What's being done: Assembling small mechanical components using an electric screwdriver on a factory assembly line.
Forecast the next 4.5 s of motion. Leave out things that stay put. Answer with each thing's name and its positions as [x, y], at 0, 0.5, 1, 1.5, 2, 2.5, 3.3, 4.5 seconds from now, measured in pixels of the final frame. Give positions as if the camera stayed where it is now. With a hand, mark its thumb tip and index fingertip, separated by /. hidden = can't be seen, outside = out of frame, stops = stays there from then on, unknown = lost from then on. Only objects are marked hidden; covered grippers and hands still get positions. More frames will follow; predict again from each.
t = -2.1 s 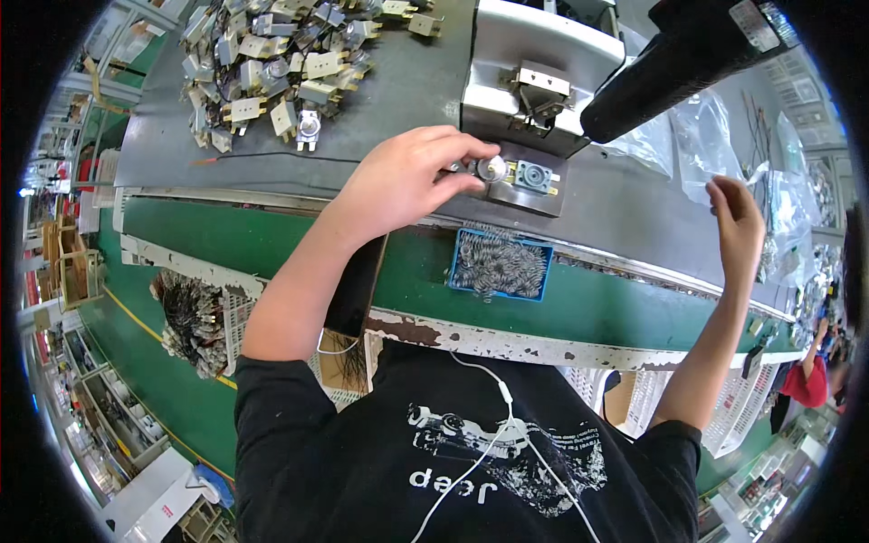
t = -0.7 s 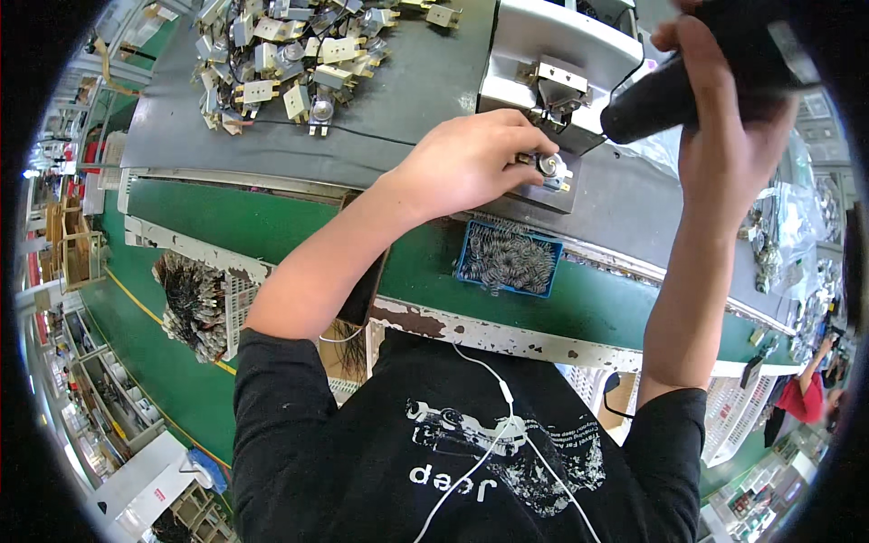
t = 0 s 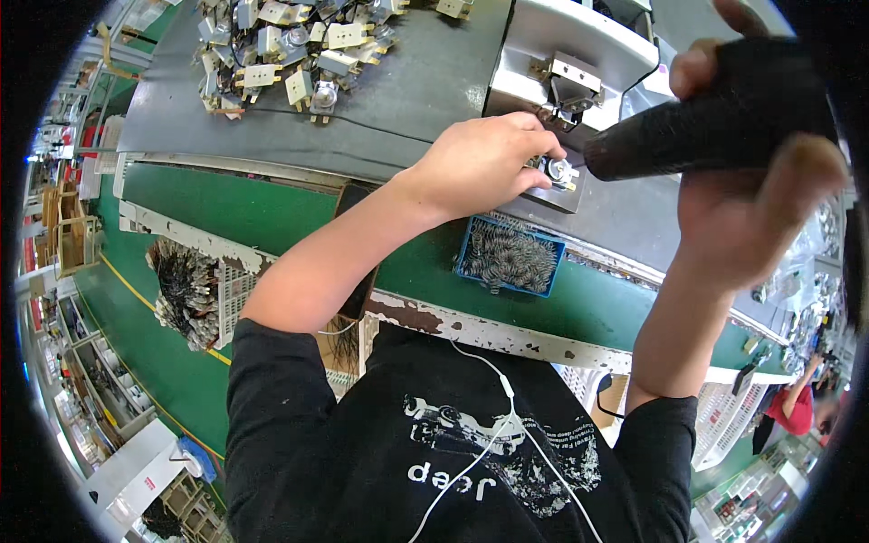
black electric screwdriver: [713, 119] [696, 122] [693, 123] [697, 126] [702, 134] [701, 128] [670, 90] [671, 100]
right hand: [822, 162]/[715, 7] [680, 69]/[741, 27] [656, 70]/[738, 19] [660, 78]/[743, 29] [677, 81]/[756, 51] [671, 79]/[744, 37] [600, 47]/outside [578, 70]/outside

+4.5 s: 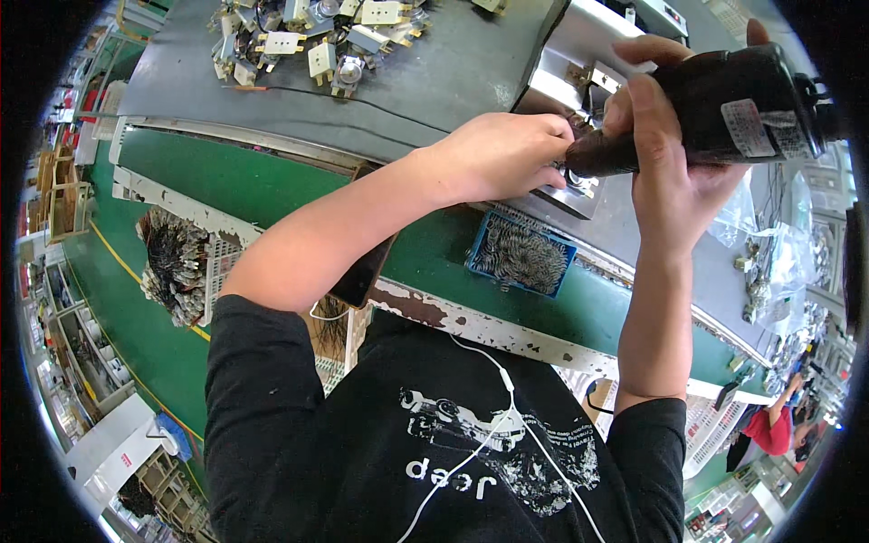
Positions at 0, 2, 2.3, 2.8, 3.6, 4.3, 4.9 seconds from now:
black electric screwdriver: [693, 122] [731, 158] [723, 154] [718, 157] [734, 152] [726, 101] [726, 101]
metal thermostat with black capillary wire: [577, 178] [577, 177] [577, 177] [576, 178] [576, 193] [177, 217] hidden
left hand: [557, 184]/[556, 157] [562, 191]/[573, 165] [561, 191]/[574, 165] [562, 190]/[578, 166] [556, 205]/[580, 189] [188, 220]/[168, 199] [216, 147]/[191, 131]
right hand: [633, 86]/[730, 21] [709, 109]/[734, 92] [697, 104]/[781, 84] [684, 112]/[773, 84] [734, 113]/[780, 90] [757, 194]/[826, 182] [683, 197]/[670, 199]

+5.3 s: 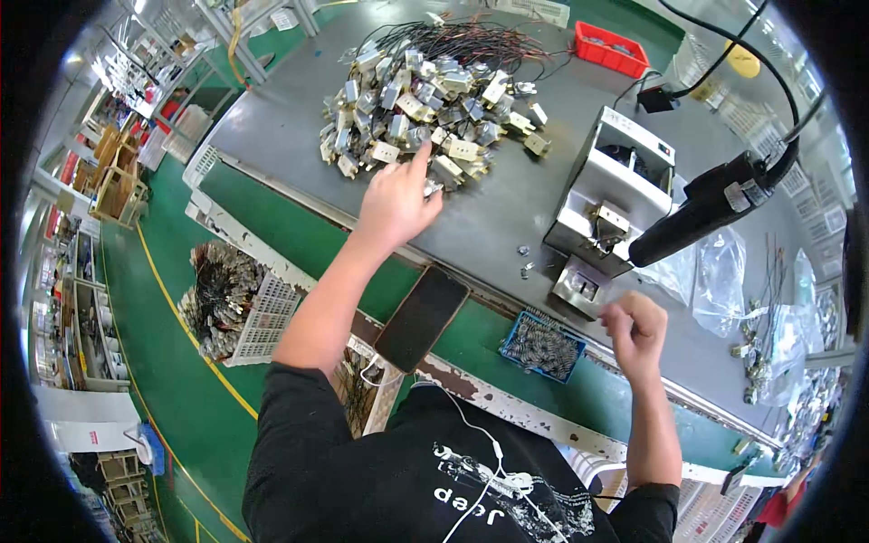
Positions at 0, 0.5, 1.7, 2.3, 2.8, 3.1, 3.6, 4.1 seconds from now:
metal thermostat with black capillary wire: [429, 185] [494, 265] [528, 390] [644, 318] [622, 317] [608, 296] [585, 282] [584, 284]
left hand: [437, 193]/[429, 147] [476, 270]/[483, 248] [507, 199]/[519, 176] [431, 161]/[438, 153] [548, 329]/[571, 310] [531, 299]/[552, 280] [541, 280]/[546, 270] [542, 279]/[544, 272]
right hand: [610, 302]/[607, 319] [485, 258]/[487, 218] [531, 372]/[489, 325] [646, 297]/[627, 290] [629, 276]/[589, 302] [607, 304]/[592, 284] [582, 301]/[588, 273] [589, 300]/[590, 274]

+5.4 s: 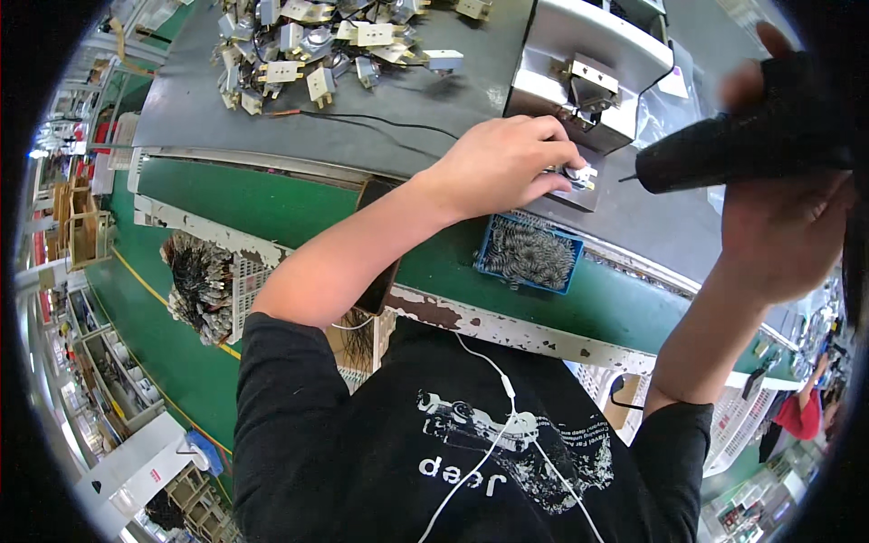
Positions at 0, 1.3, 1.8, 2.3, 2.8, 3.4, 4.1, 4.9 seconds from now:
black electric screwdriver: [750, 140] [720, 146] [712, 144] [704, 153] [709, 149] [702, 129] [726, 157] [730, 135]

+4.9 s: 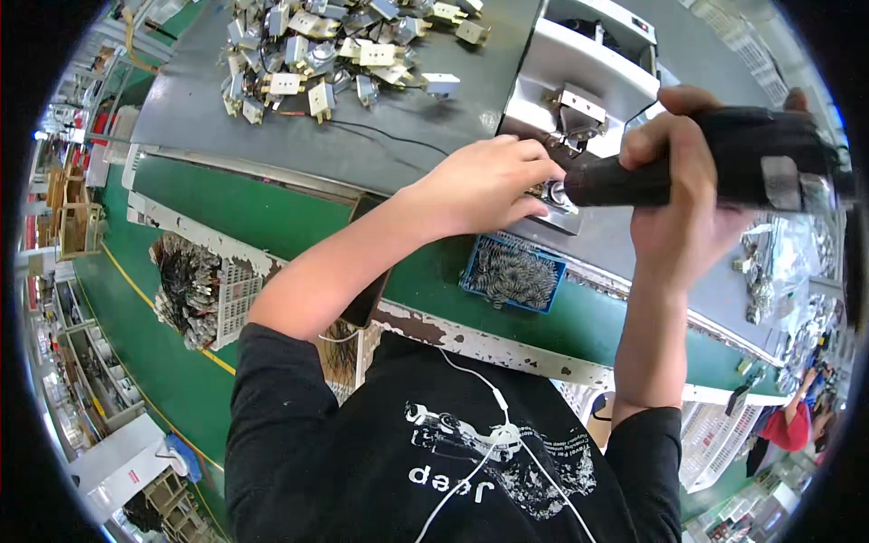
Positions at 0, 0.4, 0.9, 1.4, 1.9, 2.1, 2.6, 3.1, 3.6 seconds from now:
black electric screwdriver: [706, 163] [666, 143] [660, 141] [652, 129] [652, 135] [716, 162] [726, 89] stops
metal thermostat with black capillary wire: [558, 193] [557, 196] [559, 197] [559, 197] [556, 201] [570, 191] [551, 260] [582, 309] hidden
left hand: [541, 209]/[552, 179] [544, 208]/[544, 181] [546, 210]/[549, 182] [545, 208]/[544, 181] [549, 208]/[548, 183] [555, 208]/[557, 182] [532, 272]/[555, 248] [555, 320]/[582, 296] [549, 380]/[584, 363]
right hand: [670, 120]/[750, 77] [609, 117]/[710, 55] [597, 134]/[593, 116] [601, 89]/[687, 65] [577, 121]/[653, 60] [703, 121]/[724, 87] [580, 200]/[567, 171] [612, 215]/[615, 202] [606, 238]/[607, 226]

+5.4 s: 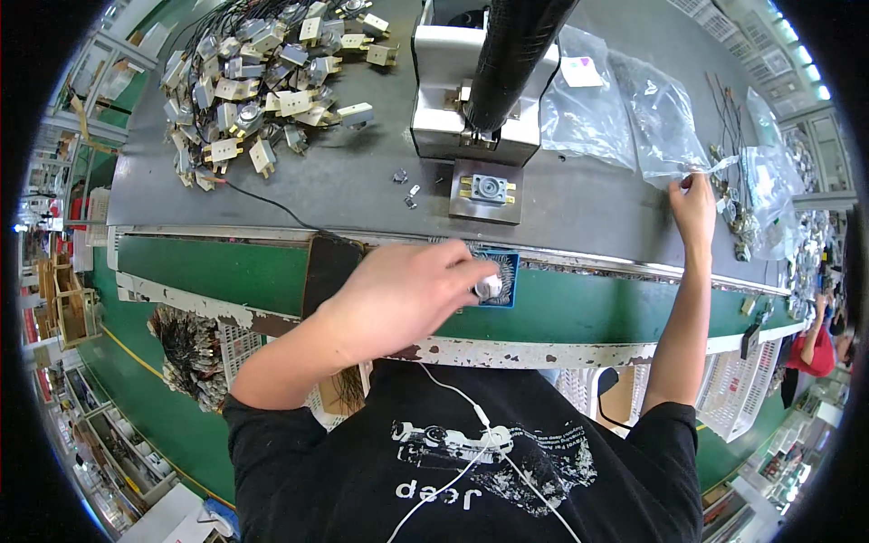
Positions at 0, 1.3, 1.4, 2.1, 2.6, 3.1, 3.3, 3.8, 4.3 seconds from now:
black electric screwdriver: [513, 52] [513, 52] [513, 52] [605, 41] [620, 79] [612, 112] [607, 115] stops
metal thermostat with black capillary wire: [487, 286] [462, 206] [462, 206] [499, 182] [494, 187] [502, 186] stops
left hand: [470, 302]/[485, 272] [452, 225]/[458, 192] [452, 225]/[458, 192] [490, 198]/[497, 169] [488, 203]/[490, 176] [493, 205]/[494, 178] stops
right hand: [676, 180]/[685, 176] [514, 191]/[508, 182] [513, 192]/[508, 182] [568, 18]/outside [738, 69]/outside [546, 67]/[555, 24] [550, 73]/outside [547, 74]/outside [555, 88]/outside

